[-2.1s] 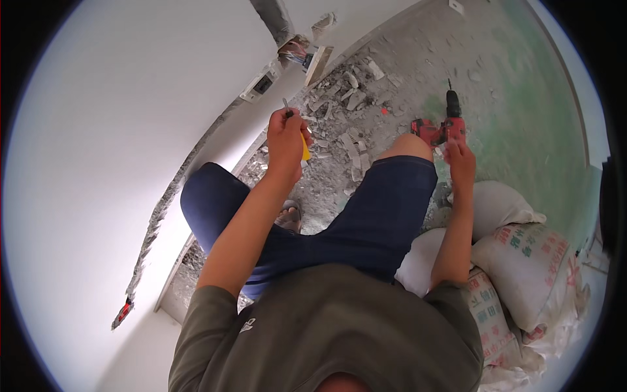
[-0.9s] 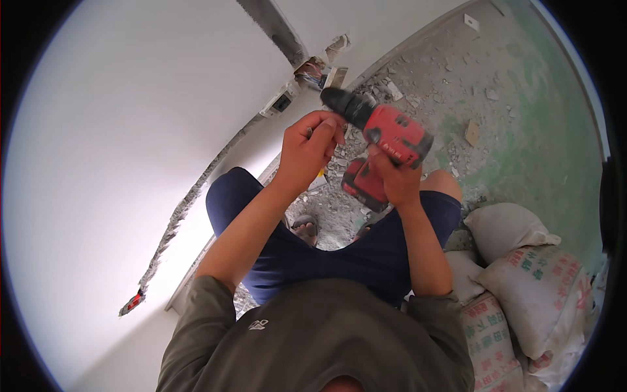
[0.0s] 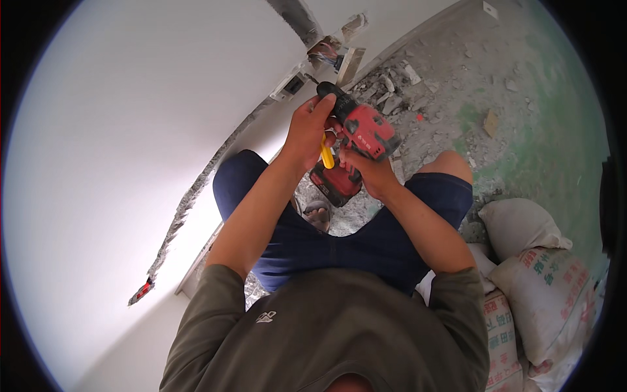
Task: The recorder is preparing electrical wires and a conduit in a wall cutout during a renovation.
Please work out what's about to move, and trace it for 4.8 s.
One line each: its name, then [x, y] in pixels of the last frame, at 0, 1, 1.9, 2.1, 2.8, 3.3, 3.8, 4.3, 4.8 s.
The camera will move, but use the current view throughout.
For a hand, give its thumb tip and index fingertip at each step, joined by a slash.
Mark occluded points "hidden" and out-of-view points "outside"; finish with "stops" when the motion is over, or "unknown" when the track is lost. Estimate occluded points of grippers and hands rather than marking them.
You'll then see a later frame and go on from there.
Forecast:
red cordless drill: [365, 131] [361, 135] [357, 138] [359, 138] [357, 141] [357, 146] [354, 141] [357, 144] [357, 147]
left hand: [333, 95]/[337, 106] [330, 93]/[330, 106] [331, 98]/[331, 106] [334, 100]/[335, 107] [332, 101]/[332, 112] [324, 95]/[330, 107] [319, 93]/[324, 107] [316, 96]/[325, 103] [323, 98]/[328, 103]
right hand: [343, 154]/[341, 142] [336, 157]/[336, 139] [331, 159]/[331, 141] [332, 159]/[334, 142] [332, 159]/[333, 144] [336, 159]/[336, 145] [331, 161]/[331, 148] [334, 160]/[336, 148] [335, 158]/[336, 147]

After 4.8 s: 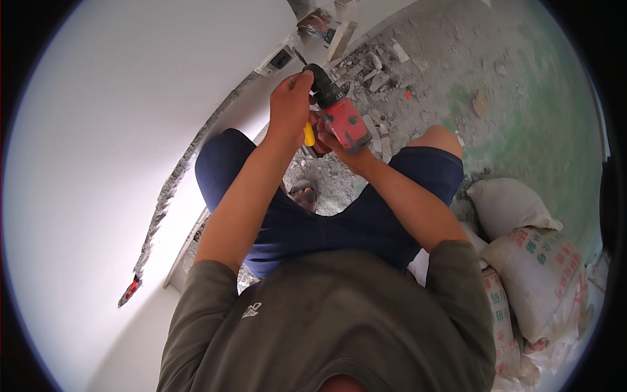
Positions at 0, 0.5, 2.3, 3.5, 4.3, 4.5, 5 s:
left hand: [309, 72]/[314, 78] [309, 68]/[310, 77] [300, 73]/[310, 78] [294, 75]/[300, 86] stops
right hand: [321, 135]/[321, 124] [317, 136]/[315, 117] [323, 144]/[325, 127] [331, 144]/[328, 130] [326, 150]/[323, 131] [327, 150]/[323, 129] [332, 147]/[329, 130]

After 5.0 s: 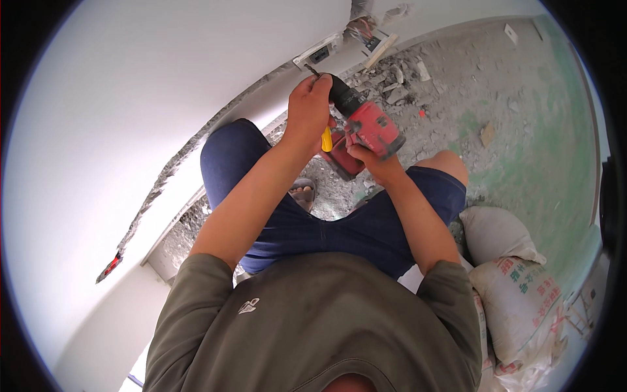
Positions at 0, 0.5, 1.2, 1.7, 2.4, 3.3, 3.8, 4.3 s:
red cordless drill: [372, 129] [373, 137] [372, 138] [376, 146] [379, 144] [372, 137] [371, 138] [373, 142]
yellow-handled hand tool: [326, 140] [325, 136] [328, 139] [331, 139] [338, 130] [343, 139] [342, 141] [345, 143]
left hand: [329, 75]/[337, 82] [314, 82]/[307, 72] [314, 89]/[305, 74] [318, 87]/[312, 76] [322, 76]/[328, 74] [352, 81]/[347, 81] [336, 90]/[346, 82] [340, 92]/[348, 83]

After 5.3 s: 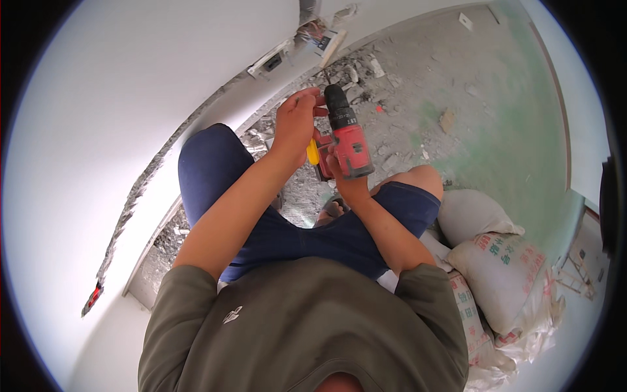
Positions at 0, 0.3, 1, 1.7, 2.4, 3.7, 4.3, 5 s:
red cordless drill: [350, 148] [403, 134] [443, 136] [429, 128] [429, 128] [382, 149] [335, 145] [335, 144]
yellow-handled hand tool: [312, 152] [328, 151] hidden hidden hidden [283, 144] [283, 152] [284, 152]
left hand: [311, 97]/[319, 91] [322, 96]/[332, 89] [271, 98]/[261, 72] [262, 101]/[253, 74] [269, 96]/[260, 75] [269, 102]/[252, 75] stops
right hand: [329, 157]/[332, 149] [374, 142]/[380, 140] [414, 117]/[413, 119] [275, 75]/[270, 89] [318, 101]/[315, 105] [352, 162]/[355, 137] [312, 169]/[308, 148] [313, 167]/[308, 149]

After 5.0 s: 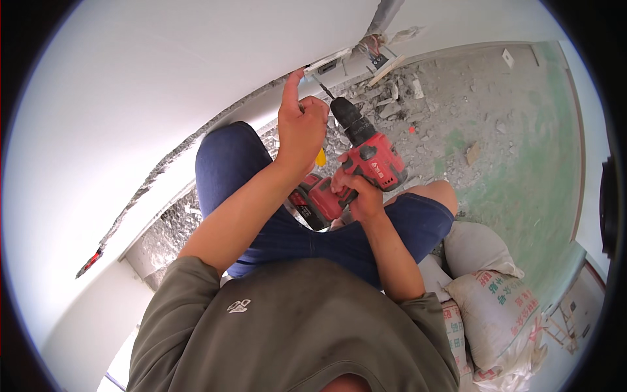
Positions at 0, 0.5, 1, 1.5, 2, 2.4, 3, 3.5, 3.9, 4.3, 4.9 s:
red cordless drill: [373, 162] [376, 160] [379, 161] [377, 167] [373, 170] [378, 163] [375, 160] [376, 163] [377, 166] [378, 170] [379, 176]
yellow-handled hand tool: [320, 158] [322, 156] [325, 161] [329, 166] [329, 164] [329, 157] [329, 155] [329, 153] [327, 156] [338, 132] [345, 140]
left hand: [317, 106]/[303, 73] [318, 106]/[306, 74] [323, 106]/[309, 77] [331, 116]/[312, 82] [326, 111]/[312, 80] [325, 106]/[310, 78] [324, 104]/[311, 79] [325, 103]/[310, 77] [325, 86]/[312, 89] [318, 64]/[322, 74] [349, 79]/[351, 86]

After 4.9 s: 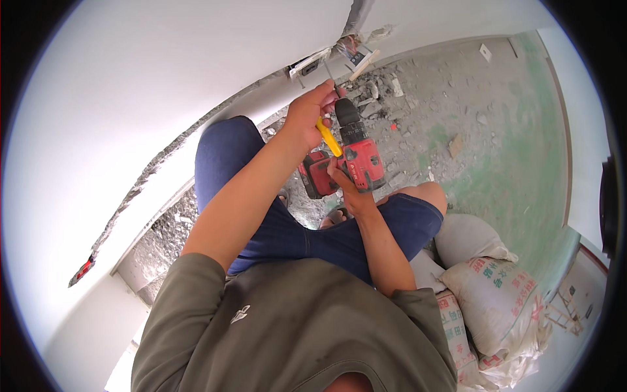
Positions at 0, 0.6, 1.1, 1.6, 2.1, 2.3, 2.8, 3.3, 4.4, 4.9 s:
red cordless drill: [362, 163] [372, 178] [453, 135] [451, 149] stops
yellow-handled hand tool: [328, 137] [335, 135] [340, 128] [338, 132] [334, 135] [328, 136] hidden hidden hidden hidden
left hand: [329, 79]/[331, 86] [334, 80]/[335, 84] [336, 81]/[333, 78] [335, 82]/[335, 82] [337, 83]/[338, 84] [331, 80]/[334, 84] [299, 91]/[291, 86] [291, 95]/[288, 78] [299, 82]/[297, 80] [300, 89]/[299, 86]
right hand: [331, 172]/[334, 161] [346, 178]/[347, 173] [433, 132]/[447, 131] [431, 141]/[438, 142] [383, 113]/[373, 113] [339, 86]/[324, 96] [325, 79]/[316, 83] [327, 79]/[321, 77] [312, 62]/[331, 69] [314, 68]/[331, 74]

